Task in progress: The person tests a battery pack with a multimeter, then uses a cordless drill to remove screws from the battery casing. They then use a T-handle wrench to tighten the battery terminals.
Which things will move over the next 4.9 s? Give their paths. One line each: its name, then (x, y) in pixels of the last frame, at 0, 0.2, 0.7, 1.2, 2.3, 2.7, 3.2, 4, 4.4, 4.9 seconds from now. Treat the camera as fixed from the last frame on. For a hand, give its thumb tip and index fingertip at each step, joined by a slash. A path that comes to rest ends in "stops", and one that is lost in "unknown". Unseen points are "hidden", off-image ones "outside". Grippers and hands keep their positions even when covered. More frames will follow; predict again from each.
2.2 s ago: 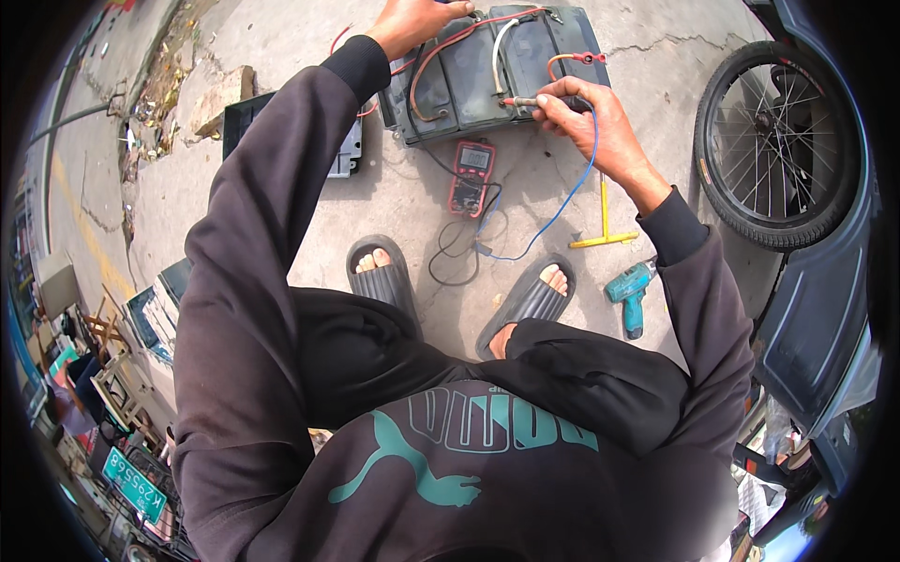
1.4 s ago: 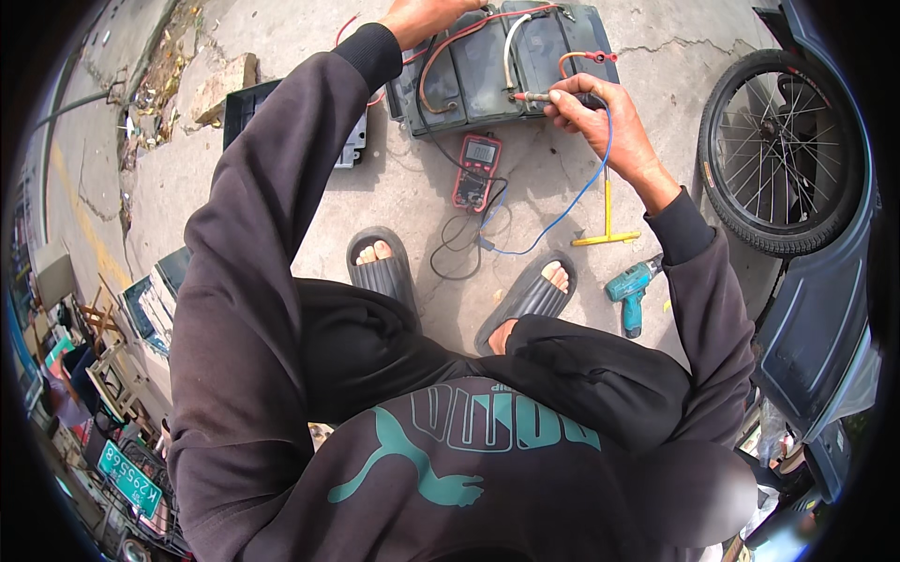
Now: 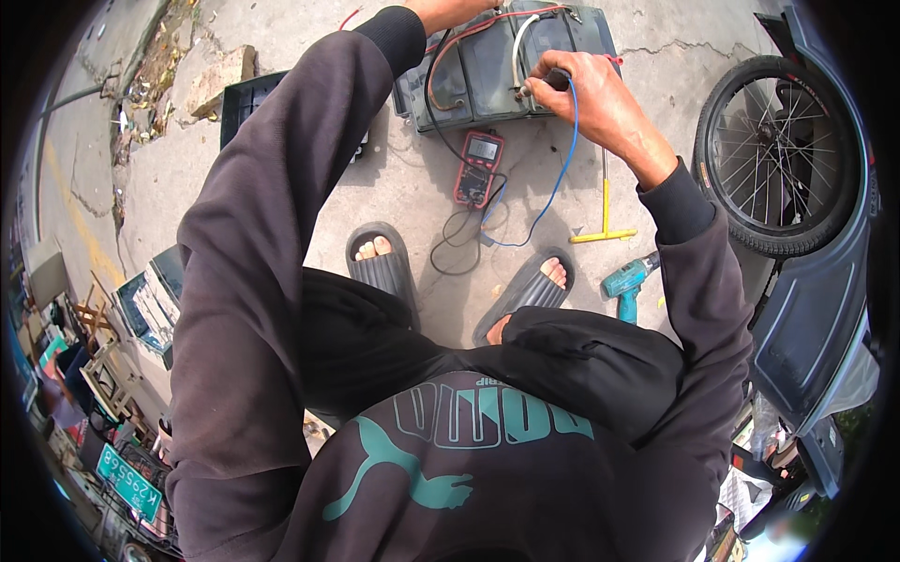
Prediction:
right hand: (531, 85)/(542, 80) (537, 92)/(546, 87) (541, 91)/(549, 88) (541, 91)/(550, 87) (555, 83)/(555, 83) stops

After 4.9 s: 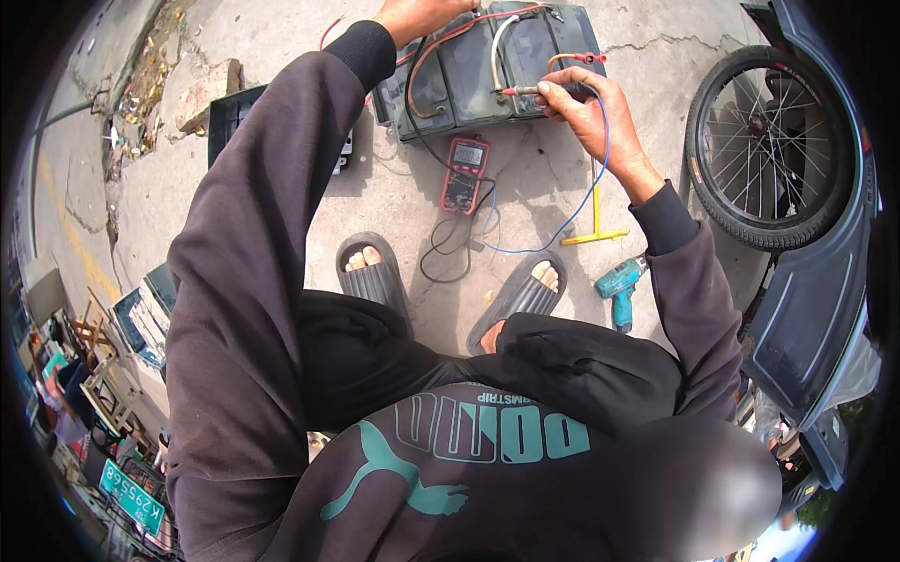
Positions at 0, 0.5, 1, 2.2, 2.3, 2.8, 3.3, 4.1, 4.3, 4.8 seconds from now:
red-tipped multimeter probe with blue lead: (541, 90) (559, 88) (619, 128) (616, 116) (611, 112) (589, 100) (593, 93) (595, 92) (594, 92) (615, 95)
left hand: outside outside outside outside/(522, 1) outside/(523, 3) outside/(521, 0) outside outside/(522, 2) outside outside
right hand: (542, 88)/(542, 85) (565, 84)/(559, 84) (629, 125)/(618, 122) (623, 111)/(611, 111) (621, 108)/(609, 107) (598, 100)/(592, 100) (595, 89)/(590, 91) (599, 87)/(593, 90) (597, 85)/(592, 90) (624, 89)/(612, 89)

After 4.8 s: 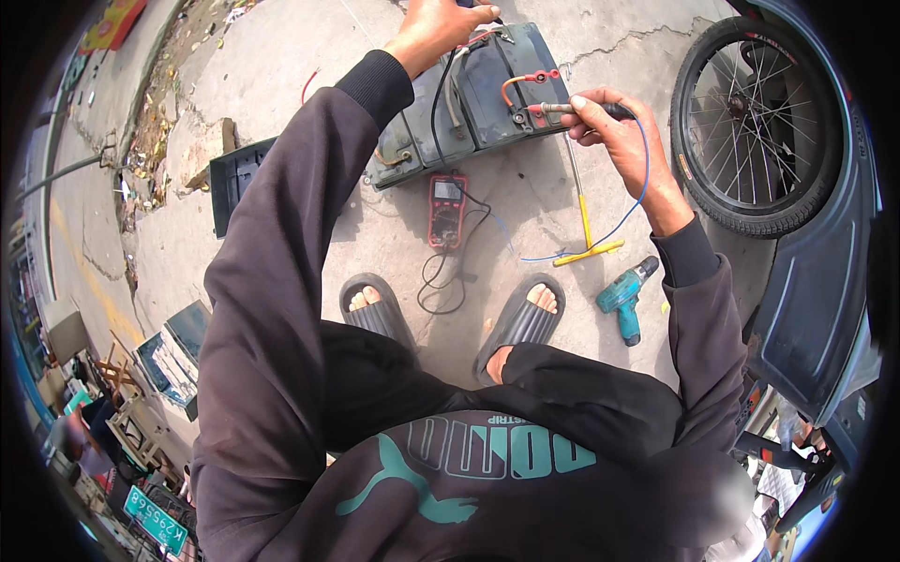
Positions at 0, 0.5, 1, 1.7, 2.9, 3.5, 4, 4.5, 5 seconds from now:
red-tipped multimeter probe with blue lead: (571, 108) (596, 117) (595, 119) (576, 115) (569, 117) (568, 117) (465, 116) (463, 143) (464, 150)
dark multimeter probe with black lead: (470, 4) (478, 10) (482, 14) hidden hidden hidden (293, 81) (337, 54) (339, 51)
left hand: (491, 10)/(480, 19) (494, 14)/(486, 19) (497, 17)/(487, 24) (498, 19)/(487, 24) (501, 19)/(485, 22) (500, 24)/(485, 30) (330, 75)/(332, 73) (367, 60)/(363, 55) (367, 59)/(365, 56)
right hand: (577, 99)/(569, 102) (602, 112)/(592, 113) (601, 112)/(592, 114) (581, 109)/(574, 110) (570, 116)/(570, 116) (567, 116)/(568, 116) (468, 116)/(471, 113) (460, 144)/(465, 140) (462, 151)/(466, 149)

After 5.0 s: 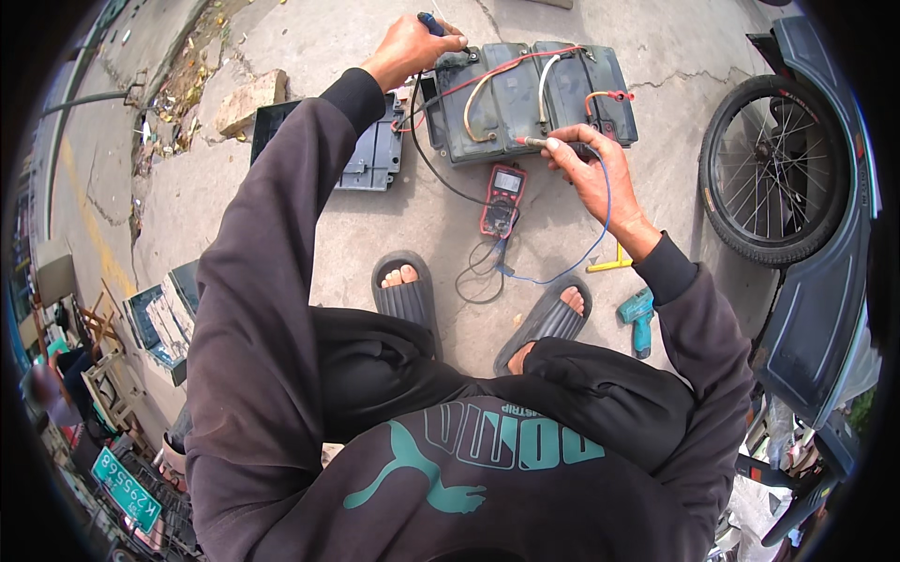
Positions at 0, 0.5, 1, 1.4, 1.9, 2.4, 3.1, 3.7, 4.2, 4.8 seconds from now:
red-tipped multimeter probe with blue lead: (550, 143) (550, 146) (536, 137) (532, 136) (529, 134) (521, 129) (517, 129) (513, 136) (495, 256) (507, 273)
dark multimeter probe with black lead: (436, 27) (436, 20) (436, 24) (438, 27) (437, 25) (447, 34) (431, 32) (417, 30) (511, 219) hidden
left hand: (463, 42)/(458, 39) (462, 38)/(457, 35) (462, 39)/(456, 39) (462, 38)/(455, 37) (461, 37)/(454, 36) (462, 41)/(454, 38) (462, 40)/(453, 37) (448, 38)/(442, 36) (518, 224)/(531, 220) (493, 244)/(489, 229)
right hand: (550, 143)/(549, 143) (550, 145)/(549, 145) (538, 134)/(534, 135) (536, 132)/(532, 133) (531, 134)/(530, 133) (523, 129)/(527, 129) (520, 127)/(525, 122) (502, 142)/(506, 135) (509, 304)/(484, 263) (514, 314)/(514, 291)

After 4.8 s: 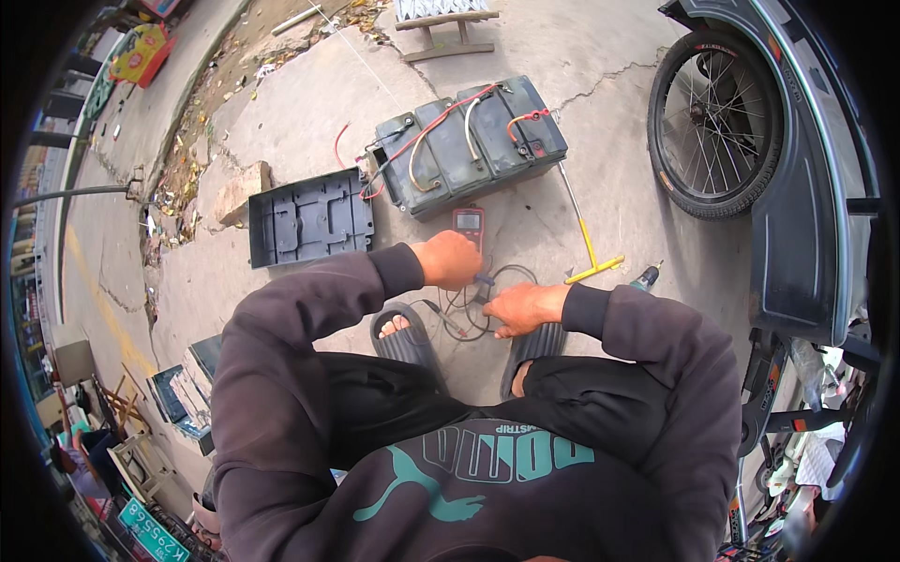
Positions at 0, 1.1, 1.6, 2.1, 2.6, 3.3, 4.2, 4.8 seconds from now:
red-tipped multimeter probe with blue lead: (482, 299) (481, 275) stops
teal cordless drill: (641, 284) (627, 304) (639, 305) (632, 311) (635, 294) (635, 291) (729, 142) (679, 92)
long red battery wire: (429, 126) (429, 126) (444, 113) (457, 96) (425, 113) (389, 95) (446, 90) (446, 90)
left hand: (466, 277)/(462, 266) (475, 142)/(460, 152) (434, 117)/(425, 118) (434, 108)/(428, 104) (420, 125)/(422, 121) (367, 104)/(368, 100) (474, 11)/(462, 7) (485, 60)/(481, 57)
right hand: (500, 337)/(497, 317) (622, 335)/(645, 306) (633, 324)/(645, 309) (614, 328)/(616, 320) (623, 315)/(626, 310) (625, 312)/(628, 307) (720, 140)/(668, 127) (654, 113)/(644, 119)

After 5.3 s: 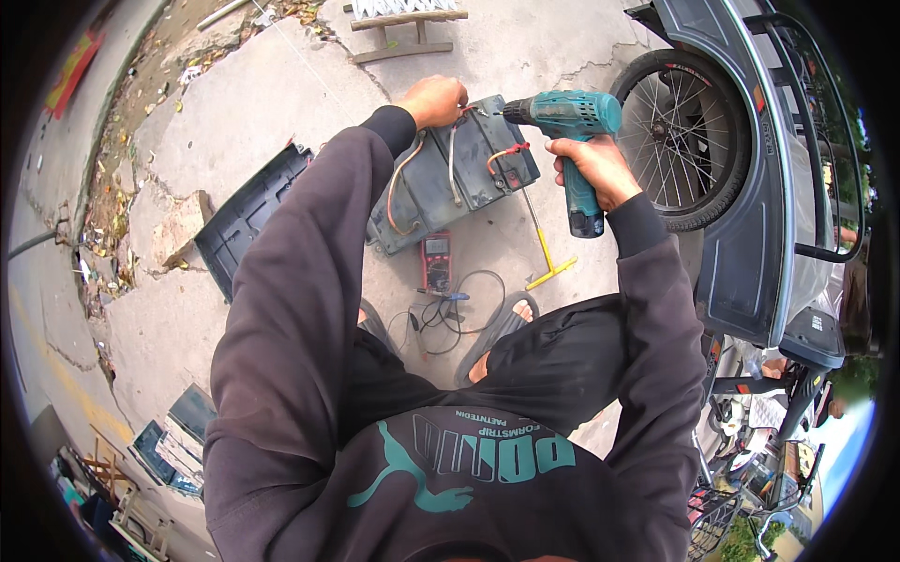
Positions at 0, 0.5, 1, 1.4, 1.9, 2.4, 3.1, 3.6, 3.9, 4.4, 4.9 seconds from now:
teal cordless drill: (572, 124) (558, 109) (549, 105) (531, 79) (532, 79) (532, 77) (532, 82) (642, 175) (609, 231) (607, 245) (606, 245)
long red battery wire: (465, 110) (461, 103) (459, 101) (313, 157) (313, 154) hidden hidden (247, 173) (253, 263) (281, 275) (279, 288)
left hand: (456, 108)/(459, 101) (453, 107)/(456, 100) (450, 101)/(456, 98) (463, 106)/(468, 102) (462, 105)/(470, 100) (469, 109)/(474, 101) (475, 114)/(471, 101) (265, 65)/(273, 56) (167, 270)/(170, 263) (198, 277)/(202, 271) (204, 282)/(207, 271)
right hand: (550, 142)/(552, 140) (537, 131)/(539, 130) (533, 131)/(535, 126) (533, 112)/(539, 112) (539, 112)/(542, 110) (540, 111)/(545, 110) (540, 115)/(548, 114) (621, 194)/(620, 181) (596, 248)/(596, 243) (591, 261)/(592, 261) (591, 260)/(592, 261)

